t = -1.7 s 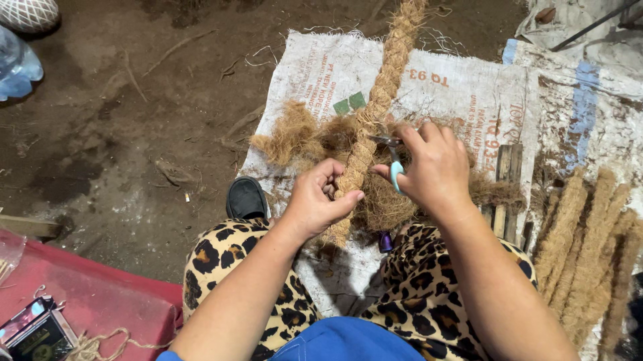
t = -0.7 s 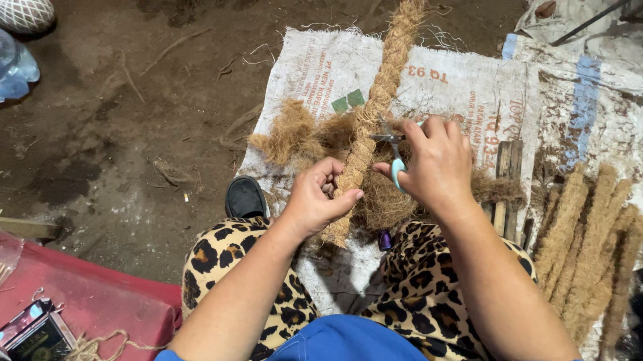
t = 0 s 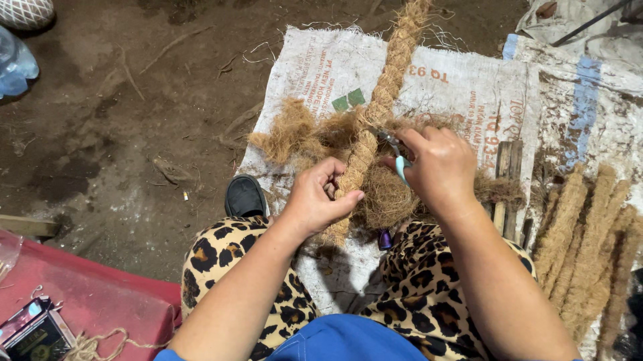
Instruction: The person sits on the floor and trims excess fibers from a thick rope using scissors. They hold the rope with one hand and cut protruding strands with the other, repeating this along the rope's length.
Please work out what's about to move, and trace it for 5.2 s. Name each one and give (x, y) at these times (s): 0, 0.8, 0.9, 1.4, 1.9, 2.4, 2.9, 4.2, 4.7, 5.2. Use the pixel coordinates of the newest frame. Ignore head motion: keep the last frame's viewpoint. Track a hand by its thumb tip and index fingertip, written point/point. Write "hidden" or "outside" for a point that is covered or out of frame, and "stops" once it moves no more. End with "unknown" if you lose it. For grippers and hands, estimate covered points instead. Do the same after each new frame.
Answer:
braided coir fiber rope: (376, 118) (380, 120) (377, 120) (376, 121) (370, 118) (388, 121) (378, 119) (386, 120) (387, 118) (402, 121)
scissors with light blue handles: (398, 150) (397, 148) (397, 147) (399, 149) (398, 151) (408, 135) (411, 136) (406, 138) (419, 132) (429, 129)
left hand: (359, 196)/(346, 181) (360, 196)/(344, 171) (358, 195)/(341, 171) (359, 196)/(344, 181) (358, 192)/(343, 178) (362, 200)/(347, 187) (360, 198)/(346, 184) (358, 198)/(345, 179) (351, 190)/(344, 176) (371, 195)/(356, 171)
right hand: (381, 163)/(401, 135) (383, 163)/(404, 134) (384, 156)/(404, 143) (380, 165)/(402, 127) (378, 159)/(401, 144) (395, 152)/(416, 119) (389, 153)/(419, 128) (404, 143)/(417, 128) (389, 138)/(394, 123) (399, 140)/(410, 133)

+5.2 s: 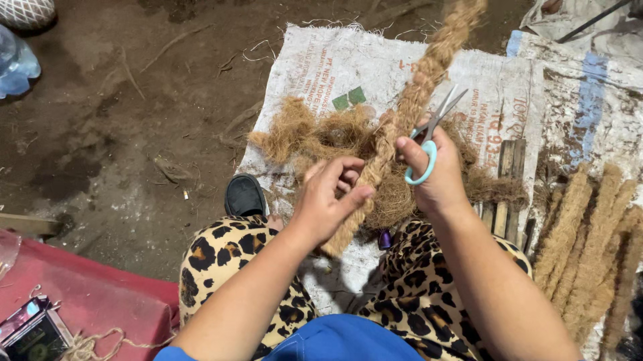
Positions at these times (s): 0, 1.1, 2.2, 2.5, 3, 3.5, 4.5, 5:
braided coir fiber rope: (403, 120) (354, 121) (358, 120) (359, 120) (356, 121) (353, 122) stops
scissors with light blue handles: (430, 128) (400, 167) (378, 166) (387, 167) (373, 182) (374, 181) (379, 171) (377, 171)
left hand: (371, 195)/(356, 170) (352, 169)/(344, 140) (357, 176)/(346, 143) (361, 194)/(347, 147) (359, 191)/(343, 147) (356, 187)/(341, 143) (358, 186)/(342, 143) (313, 161)/(337, 140)
right hand: (400, 140)/(411, 133) (398, 190)/(394, 149) (386, 186)/(375, 153) (390, 188)/(383, 155) (391, 199)/(367, 168) (387, 199)/(365, 167) (380, 183)/(375, 160) (384, 188)/(370, 159)

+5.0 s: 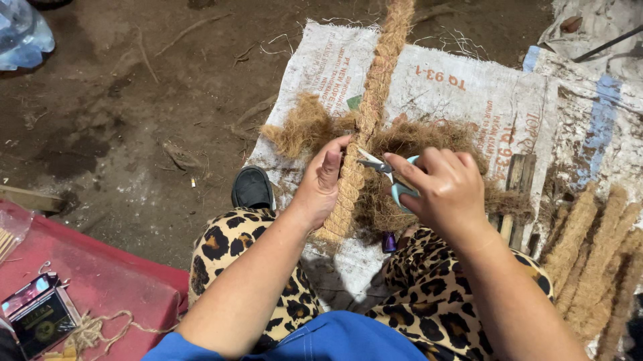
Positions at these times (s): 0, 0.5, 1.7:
braided coir fiber rope: (368, 118) (362, 118) (354, 119)
scissors with light blue handles: (391, 171) (391, 185) (385, 197)
left hand: (330, 157)/(351, 137) (328, 159)/(349, 135) (324, 160)/(339, 133)
right hand: (396, 189)/(386, 159) (388, 209)/(384, 166) (385, 207)/(379, 177)

